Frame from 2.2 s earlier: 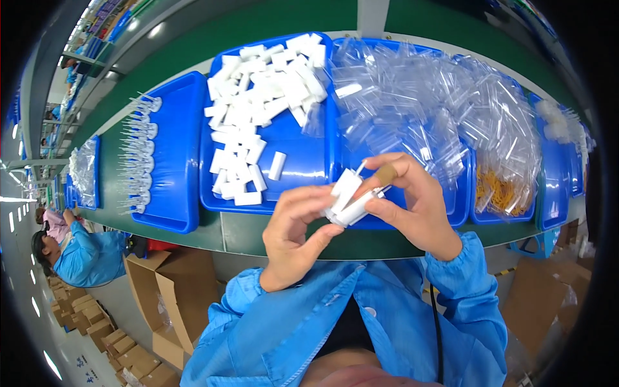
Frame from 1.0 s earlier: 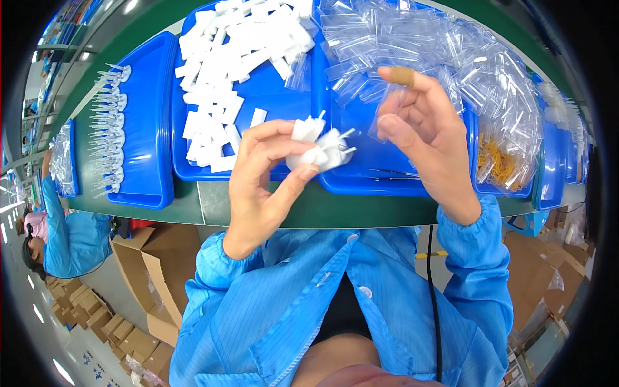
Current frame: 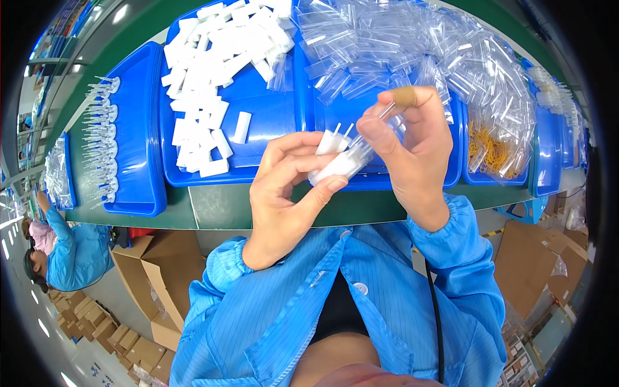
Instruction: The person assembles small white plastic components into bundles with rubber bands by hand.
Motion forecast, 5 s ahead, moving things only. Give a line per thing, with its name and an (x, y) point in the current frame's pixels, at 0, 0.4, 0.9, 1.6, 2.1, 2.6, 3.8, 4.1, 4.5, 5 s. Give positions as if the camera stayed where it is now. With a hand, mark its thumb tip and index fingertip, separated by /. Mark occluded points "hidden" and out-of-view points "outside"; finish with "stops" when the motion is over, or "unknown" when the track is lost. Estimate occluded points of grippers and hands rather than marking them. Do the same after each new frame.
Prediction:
bundle of white plastic components on a pronged holder: (334, 162) (331, 158) (330, 160) (330, 162) (340, 162) (341, 170) (337, 164) (325, 156) (328, 168) (275, 167)
clear plastic sleeve: (372, 134) (363, 136) (369, 152) (357, 140) (367, 144) (361, 157) hidden hidden hidden hidden
clear plastic sleeve: hidden hidden hidden hidden hidden hidden hidden (405, 122) (414, 127) (427, 154)
left hand: (343, 183)/(337, 157) (337, 176)/(330, 154) (332, 171)/(330, 157) (335, 166)/(329, 153) (332, 186)/(334, 152) (321, 201)/(324, 172) (327, 188)/(327, 156) (306, 162)/(312, 139) (307, 171)/(322, 155) (260, 190)/(262, 139)
right hand: (354, 125)/(382, 100) (344, 136)/(375, 111) (339, 151)/(377, 126) (355, 138)/(374, 119) (372, 125)/(381, 115) (372, 140)/(376, 121) (402, 165)/(407, 143) (421, 162)/(412, 146) (404, 142)/(416, 128) (394, 190)/(414, 149)

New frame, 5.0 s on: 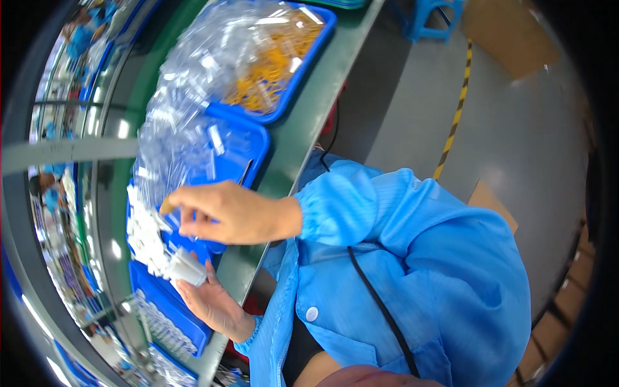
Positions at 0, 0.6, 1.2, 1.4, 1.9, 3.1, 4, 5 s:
bundle of white plastic components on a pronged holder: (188, 268) (224, 227) (215, 237) (208, 241) (206, 257) (210, 236) (203, 251) (201, 238)
clear plastic sleeve: (211, 175) (222, 184) (213, 209) (210, 216) (201, 240) (217, 232) hidden hidden
left hand: (181, 285)/(175, 263) (229, 241)/(221, 231) (225, 246)/(210, 237) (216, 248)/(203, 240) (211, 260)/(203, 257) (226, 252)/(211, 254) (215, 258)/(200, 251) (213, 248)/(197, 241)
right hand: (186, 234)/(169, 211) (228, 174)/(217, 141) (204, 219)/(196, 195) (201, 226)/(195, 203) (196, 250)/(187, 232) (214, 237)/(204, 212) (200, 186)/(192, 190) (191, 222)/(185, 201)

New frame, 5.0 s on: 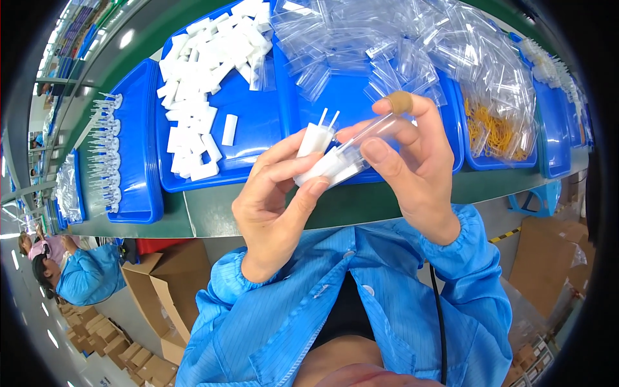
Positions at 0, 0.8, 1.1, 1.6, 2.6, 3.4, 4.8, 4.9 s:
bundle of white plastic components on a pronged holder: (325, 158) (342, 163) (340, 162) (349, 162) (350, 167) (298, 148) (340, 148) (340, 148)
clear plastic sleeve: (369, 135) (387, 165) (381, 156) (381, 153) (364, 171) hidden hidden hidden
left hand: (325, 183)/(318, 154) (347, 175)/(345, 161) (345, 177)/(341, 158) (345, 181)/(346, 151) (333, 196)/(327, 165) (300, 172)/(298, 144) (338, 167)/(335, 141) (340, 166)/(337, 140)
right hand: (365, 144)/(372, 110) (371, 175)/(404, 140) (371, 168)/(391, 127) (388, 143)/(388, 122) (374, 181)/(378, 153) (387, 108)/(385, 101) (381, 137)/(389, 100) (381, 138)/(390, 103)

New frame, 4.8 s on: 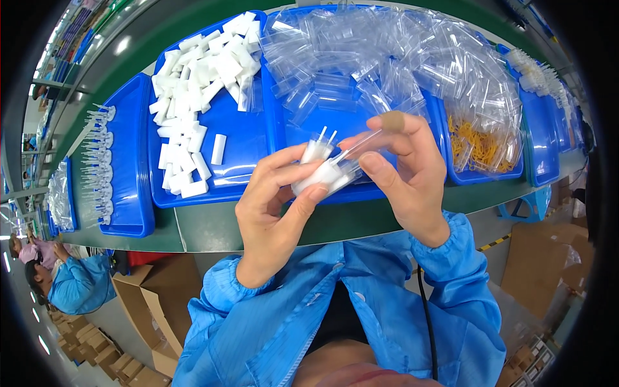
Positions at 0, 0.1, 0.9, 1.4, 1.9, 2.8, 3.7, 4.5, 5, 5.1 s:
bundle of white plastic components on a pronged holder: (323, 170) (323, 170) (335, 175) (331, 176) (341, 184) (348, 178) (318, 131) (331, 151) (347, 147) (372, 143)
clear plastic sleeve: (362, 147) (363, 148) (368, 159) (355, 161) (353, 183) hidden hidden hidden hidden hidden
yellow rubber band: hidden hidden hidden hidden hidden hidden hidden hidden (454, 141) (441, 148)
left hand: (321, 188)/(319, 164) (323, 188)/(320, 163) (333, 194)/(329, 176) (327, 197)/(325, 168) (328, 217)/(319, 177) (380, 212)/(348, 146) (357, 145)/(341, 129) (372, 171)/(361, 155) (391, 164)/(378, 155) (415, 159)/(403, 142)
right hand: (362, 160)/(371, 123) (362, 161)/(371, 126) (369, 171)/(378, 134) (361, 170)/(364, 141) (358, 187)/(360, 151) (362, 208)/(370, 151) (453, 181)/(472, 150) (469, 149)/(479, 146) (463, 151)/(472, 151) (451, 158)/(458, 155)

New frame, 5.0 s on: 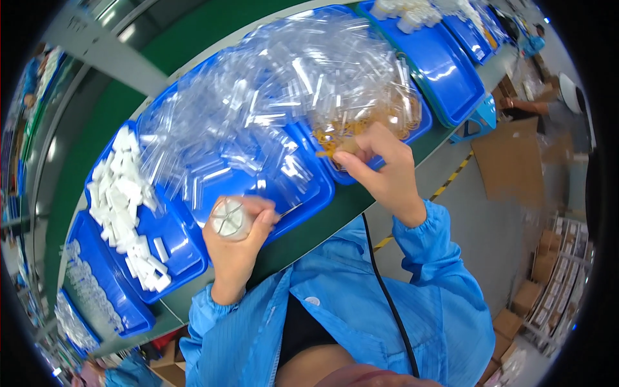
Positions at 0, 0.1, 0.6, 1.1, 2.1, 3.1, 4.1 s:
bundle of white plastic components on a pronged holder: (231, 219) (244, 210) (191, 225) (217, 215) (189, 239) (250, 236) (278, 230)
yellow rubber band: (326, 154) (312, 171) (360, 147) (282, 196) (253, 181) (234, 249) (279, 233)
left hand: (272, 211)/(259, 208) (286, 200)/(269, 192) (235, 199)/(213, 197) (260, 196)/(254, 197) (212, 228)/(194, 199) (276, 225)/(210, 170) (287, 261)/(256, 207)
right hand: (339, 158)/(349, 153) (325, 175)/(332, 167) (356, 147)/(348, 146) (317, 185)/(310, 193) (376, 100)/(292, 97) (258, 259)/(253, 220) (300, 256)/(270, 201)

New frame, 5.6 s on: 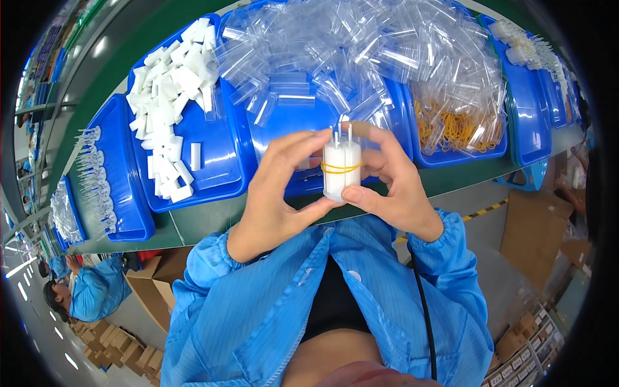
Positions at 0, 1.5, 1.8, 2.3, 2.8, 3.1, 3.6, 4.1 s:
bundle of white plastic components on a pronged holder: (341, 169) (340, 181) (344, 177) (341, 183) (344, 182) (342, 174) (325, 178) (320, 177)
yellow rubber band: (341, 168) (340, 175) (343, 171) (341, 176) (343, 175) (342, 167) (326, 169) (322, 167)
left hand: (340, 200)/(328, 136) (332, 209)/(325, 147) (336, 207)/(333, 146) (330, 211)/(339, 150) (336, 211)/(340, 150) (335, 204)/(332, 138) (315, 204)/(309, 146) (310, 201)/(302, 141)
right hand: (343, 199)/(348, 125) (353, 205)/(352, 138) (355, 202)/(354, 143) (351, 210)/(347, 153) (353, 209)/(352, 146) (352, 206)/(351, 141) (339, 212)/(342, 150) (334, 212)/(334, 149)

